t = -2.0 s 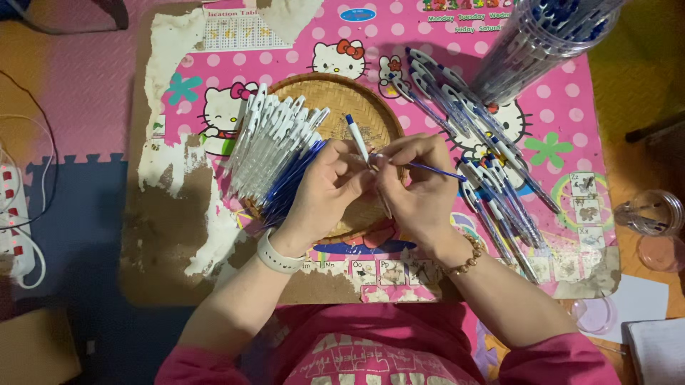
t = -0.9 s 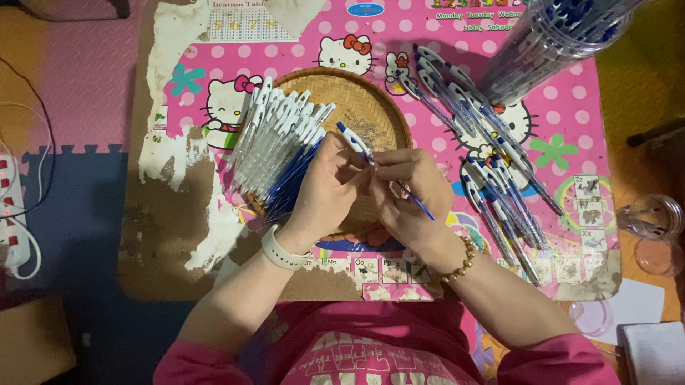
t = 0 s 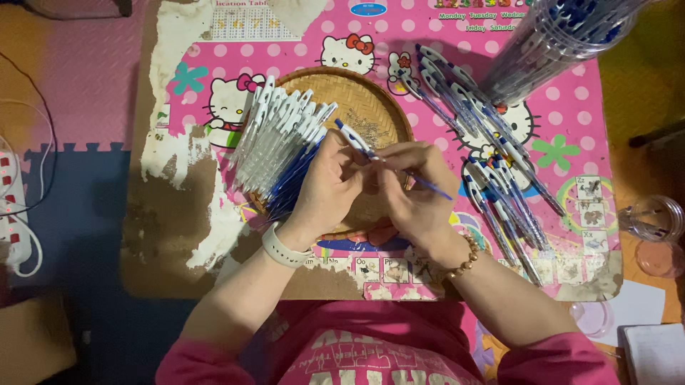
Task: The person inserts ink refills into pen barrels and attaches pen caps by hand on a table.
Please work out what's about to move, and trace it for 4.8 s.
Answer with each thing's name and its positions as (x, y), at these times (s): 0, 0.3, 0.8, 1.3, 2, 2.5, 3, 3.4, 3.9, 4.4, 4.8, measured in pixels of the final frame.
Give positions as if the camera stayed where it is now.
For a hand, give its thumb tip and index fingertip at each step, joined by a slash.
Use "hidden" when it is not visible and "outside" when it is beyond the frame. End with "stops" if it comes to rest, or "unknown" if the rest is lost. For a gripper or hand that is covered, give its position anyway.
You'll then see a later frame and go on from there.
thin blue ink refill: (424, 183) (445, 126) (445, 125) (499, 119) (407, 201) (401, 207) (401, 206) (403, 202) (451, 120) (467, 107) (439, 112)
clear pen barrel with white clip: (372, 157) (374, 161) (384, 176) (370, 156) (365, 160) (361, 160) (360, 161) (358, 160) (374, 162) (378, 178) (380, 162)
left hand: (377, 163)/(360, 154) (379, 173)/(382, 153) (388, 180)/(397, 187) (384, 164)/(381, 145) (369, 166)/(358, 152) (367, 166)/(360, 151) (367, 166)/(363, 150) (368, 165)/(363, 152) (378, 172)/(385, 158) (378, 184)/(391, 168) (370, 172)/(385, 151)
right hand: (378, 161)/(384, 165) (430, 120)/(402, 126) (403, 131)/(407, 139) (490, 102)/(417, 122) (363, 168)/(362, 172) (363, 172)/(362, 176) (366, 170)/(366, 178) (363, 171)/(364, 177) (431, 117)/(413, 106) (443, 98)/(427, 109) (416, 119)/(415, 129)

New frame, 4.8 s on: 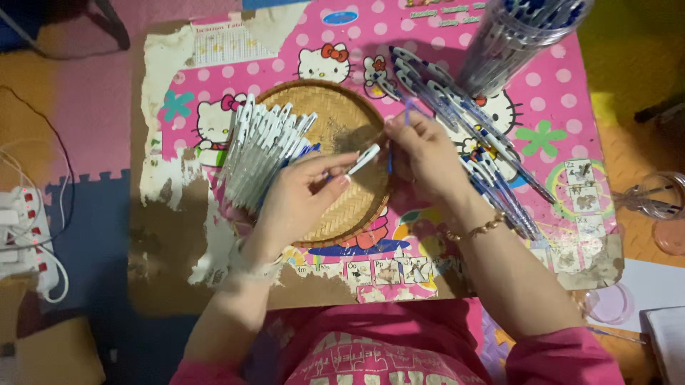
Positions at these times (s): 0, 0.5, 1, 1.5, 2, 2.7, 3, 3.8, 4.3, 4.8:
thin blue ink refill: (408, 113) (390, 125) (404, 121) (407, 117) (405, 120) (430, 102) (403, 127) hidden hidden (383, 140)
clear pen barrel with white clip: (353, 169) (362, 163) (273, 169) (232, 136) hidden hidden hidden hidden hidden hidden
ink refill with blue plunger: (383, 148) (375, 162) (359, 147) (364, 145) (363, 146) (376, 127) (356, 158) hidden hidden hidden
clear pen barrel with white clip: (405, 102) (405, 102) (405, 102) (405, 102) (405, 102) (405, 102) (405, 102) (412, 104) (408, 103) (336, 129)
left hand: (344, 180)/(357, 158) (344, 143)/(329, 179) (266, 169)/(271, 165) (223, 160)/(230, 139) (245, 154)/(249, 142) (338, 144)/(334, 138) (364, 160)/(365, 139) (264, 190)/(269, 187) (272, 187)/(267, 176) (356, 141)/(360, 137)
right hand: (386, 123)/(387, 132) (370, 134)/(370, 148) (377, 126)/(381, 133) (380, 124)/(385, 125) (377, 125)/(382, 125) (394, 110)/(401, 106) (359, 143)/(368, 138) (417, 115)/(427, 102) (422, 119)/(432, 113) (358, 162)/(357, 149)

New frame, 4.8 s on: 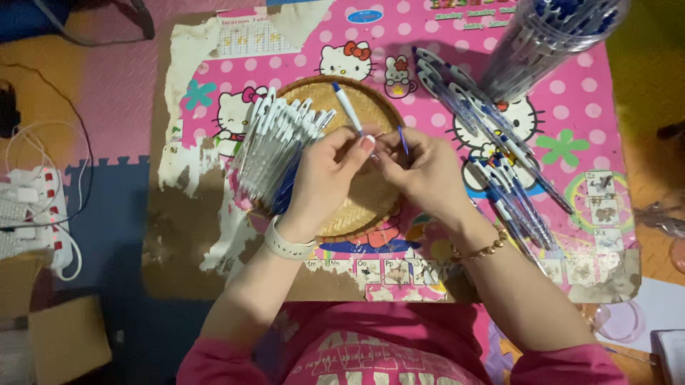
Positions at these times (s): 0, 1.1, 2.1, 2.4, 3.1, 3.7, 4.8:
thin blue ink refill: (402, 140) (434, 147) (424, 189) (419, 192) (455, 157) (401, 156) (412, 149)
clear pen barrel with white clip: (358, 127) (367, 147) (369, 153) (370, 153) (365, 145) stops
left hand: (377, 139)/(380, 137) (375, 163)/(376, 145) (380, 161)/(389, 146) (383, 162)/(388, 154) (374, 160)/(374, 138) (320, 126)/(327, 124) (305, 125)/(314, 123)
right hand: (376, 161)/(376, 148) (391, 143)/(411, 140) (380, 159)/(387, 170) (380, 158)/(387, 171) (430, 136)/(399, 154) (375, 171)/(371, 155) (381, 166)/(381, 151)

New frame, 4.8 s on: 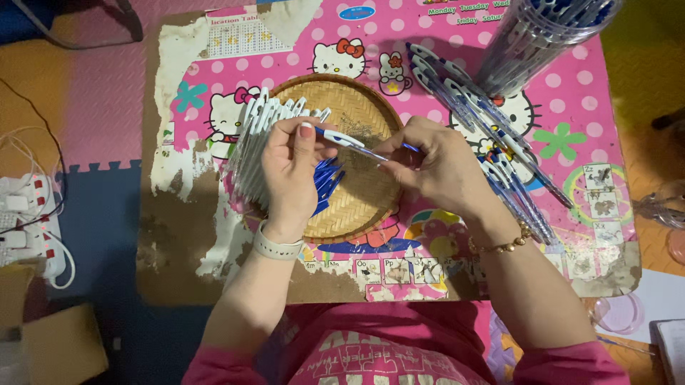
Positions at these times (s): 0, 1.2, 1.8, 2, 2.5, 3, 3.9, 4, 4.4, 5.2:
thin blue ink refill: (411, 148) (476, 129) (546, 95) (520, 100) (473, 122) (451, 134) (410, 174) (409, 173) (413, 172) (419, 161)
clear pen barrel with white clip: (362, 150) (406, 133) (449, 105) (432, 111) (413, 119) (402, 129) (366, 159) (365, 159) (360, 156) (333, 158)
ink refill with blue plunger: hidden (358, 155) (367, 137) (349, 142) (314, 160) (311, 164) (282, 175) (280, 176) (280, 170) hidden
left hand: (301, 125)/(310, 123) (363, 162)/(367, 146) (335, 150)/(338, 139) (314, 153)/(318, 146) (277, 172)/(284, 166) (274, 174)/(281, 177) (258, 191)/(256, 188) (254, 192)/(253, 184) (270, 160)/(274, 149) (315, 183)/(316, 170)
right hand: (380, 166)/(380, 150) (416, 122)/(418, 106) (512, 74)/(499, 75) (484, 86)/(472, 86) (434, 101)/(430, 98) (413, 116)/(411, 110) (366, 154)/(366, 141) (364, 156)/(362, 144) (370, 150)/(371, 136) (372, 156)/(374, 132)

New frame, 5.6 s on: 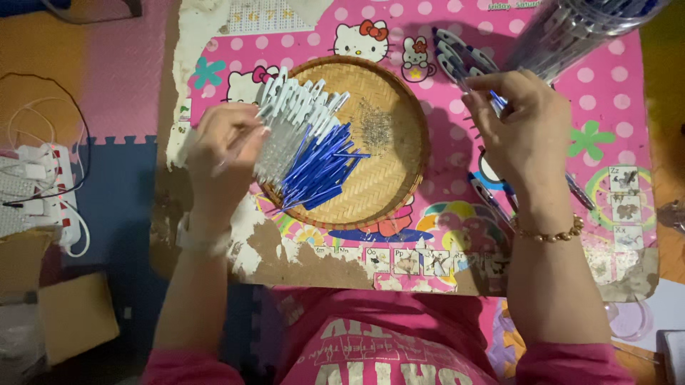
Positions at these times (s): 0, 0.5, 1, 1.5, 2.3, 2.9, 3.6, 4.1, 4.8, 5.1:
thin blue ink refill: (498, 99) (502, 98) (495, 100) (508, 93) (485, 116) (463, 138) (459, 120) (461, 139) (458, 148) (459, 149)
clear pen barrel with white clip: (242, 142) (262, 119) (252, 130) (252, 130) hidden hidden hidden hidden hidden hidden
clear pen barrel with white clip: hidden hidden hidden hidden (489, 93) (363, 113) (400, 148) (403, 148) (397, 140) (398, 141)
left hand: (258, 132)/(257, 122) (248, 120)/(274, 108) (240, 118)/(231, 89) (236, 118)/(231, 96) (407, 134)/(417, 119) (375, 122)/(378, 102) (403, 154)/(403, 126) (408, 152)/(411, 111) (401, 149)/(399, 104) (400, 149)/(394, 106)
right hand: (470, 92)/(466, 87) (483, 97)/(480, 89) (474, 100)/(473, 94) (494, 101)/(496, 97) (486, 107)/(497, 104) (443, 122)/(417, 131) (430, 118)/(432, 102) (422, 128)/(438, 128) (412, 138)/(438, 136) (415, 137)/(439, 138)

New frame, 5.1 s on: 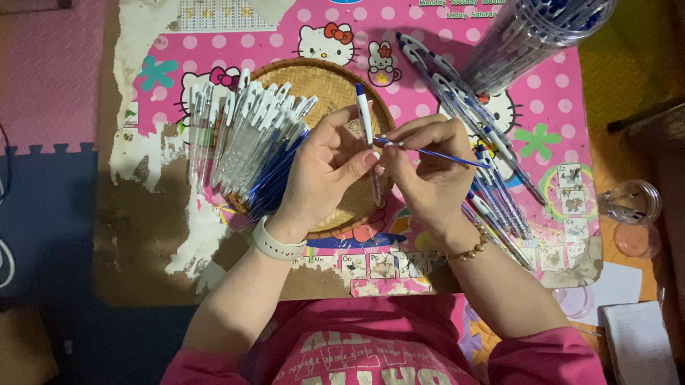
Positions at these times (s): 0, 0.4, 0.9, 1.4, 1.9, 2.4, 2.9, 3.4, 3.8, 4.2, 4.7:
thin blue ink refill: (432, 153) (435, 136) (429, 132) (431, 145) (442, 128) (448, 99) (497, 78) (449, 87) (428, 88) (423, 82) (423, 84)
clear pen barrel with white clip: (370, 145) (374, 150) (373, 153) (373, 150) (372, 152) (374, 153) (364, 148) (353, 149) (370, 145) (272, 152) (200, 123)
ink refill with blue plunger: hidden hidden hidden hidden hidden (405, 113) (427, 108) (391, 134) (383, 143) (374, 134) (371, 135)
left hand: (374, 154)/(365, 110) (379, 161)/(367, 113) (382, 161)/(370, 111) (377, 160)/(361, 115) (378, 160)/(363, 118) (377, 158)/(383, 130) (361, 151)/(378, 122) (349, 156)/(366, 134) (357, 133)/(373, 127) (268, 151)/(274, 142) (187, 133)/(204, 114)
right hand: (389, 142)/(413, 143) (391, 134)/(415, 133) (393, 132)/(411, 128) (384, 138)/(410, 142) (404, 121)/(414, 124) (406, 108)/(384, 112) (473, 78)/(446, 87) (412, 100)/(390, 112) (396, 107)/(379, 125) (406, 104)/(391, 118) (404, 104)/(386, 118)

